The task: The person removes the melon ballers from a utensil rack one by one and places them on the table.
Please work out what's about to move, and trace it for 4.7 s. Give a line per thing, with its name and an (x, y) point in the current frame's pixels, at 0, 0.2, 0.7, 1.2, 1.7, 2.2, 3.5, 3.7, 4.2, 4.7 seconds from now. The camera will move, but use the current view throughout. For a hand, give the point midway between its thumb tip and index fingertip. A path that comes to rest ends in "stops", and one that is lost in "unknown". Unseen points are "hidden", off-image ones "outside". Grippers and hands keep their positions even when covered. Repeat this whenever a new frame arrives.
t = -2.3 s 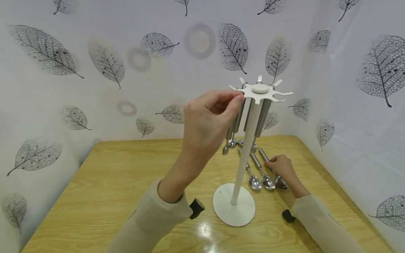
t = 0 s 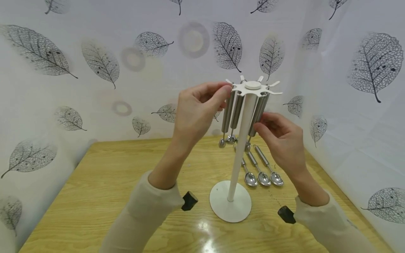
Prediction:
small steel melon baller: (256, 119) (257, 118) (263, 115) (273, 111) (285, 112) (287, 120) (292, 144) (292, 146) (287, 153) (282, 158)
right hand: (255, 122) (256, 121) (260, 118) (269, 113) (281, 114) (285, 121) (292, 140) (291, 142) (285, 149) (280, 154)

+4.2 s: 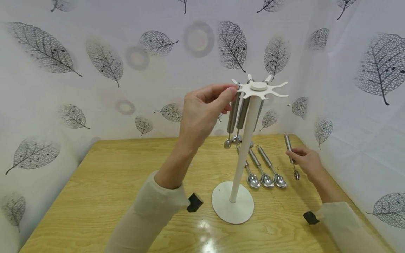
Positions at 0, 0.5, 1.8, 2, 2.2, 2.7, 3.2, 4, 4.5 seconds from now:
small steel melon baller: (291, 155) (286, 159) (281, 165) stops
right hand: (289, 151) (283, 155) (277, 161) (276, 162) (276, 163) (276, 163) (277, 160) (274, 133) (268, 128)

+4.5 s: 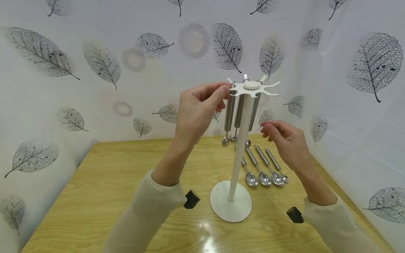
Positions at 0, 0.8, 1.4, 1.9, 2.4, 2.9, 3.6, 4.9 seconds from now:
steel melon baller: (253, 116) (253, 116) (253, 115) (257, 110) (267, 108) (277, 114) (293, 131) (298, 146)
right hand: (263, 127) (252, 120) (249, 119) (255, 113) (265, 111) (273, 118) (291, 132) (297, 145)

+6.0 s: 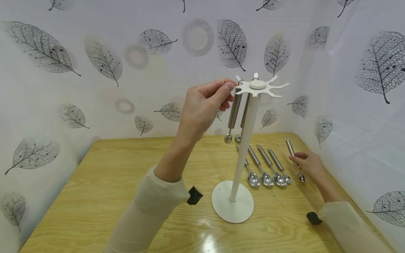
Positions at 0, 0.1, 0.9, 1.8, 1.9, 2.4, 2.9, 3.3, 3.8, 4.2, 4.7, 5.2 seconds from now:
steel melon baller: (294, 159) (294, 160) (288, 163) stops
steel melon baller: (244, 115) (244, 115) (244, 115) (244, 115) (244, 115) (244, 115) (244, 115) (244, 115) (244, 115) (244, 115) (251, 114) (259, 113)
right hand: (292, 156) (291, 156) (286, 162) (285, 163) (285, 163) (288, 161) (285, 142) (274, 131) (260, 124) (253, 116) stops

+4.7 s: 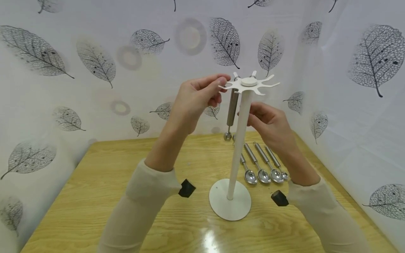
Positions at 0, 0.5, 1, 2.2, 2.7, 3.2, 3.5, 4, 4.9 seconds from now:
steel melon baller: (244, 111) (251, 111) (252, 106) (289, 114) (298, 123) (303, 133) (306, 141) (303, 149) (297, 155)
right hand: (242, 112) (244, 113) (248, 108) (283, 117) (295, 124) (300, 134) (302, 140) (300, 147) (293, 152)

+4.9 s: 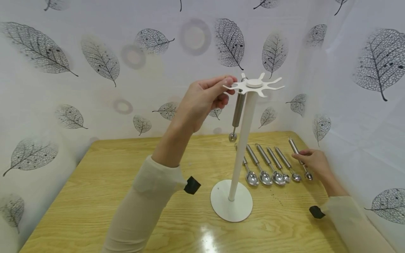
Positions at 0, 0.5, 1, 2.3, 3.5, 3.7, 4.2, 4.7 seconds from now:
right hand: (295, 154) (293, 158) (292, 160) (293, 159) (278, 133) (271, 131) (256, 122) (246, 113)

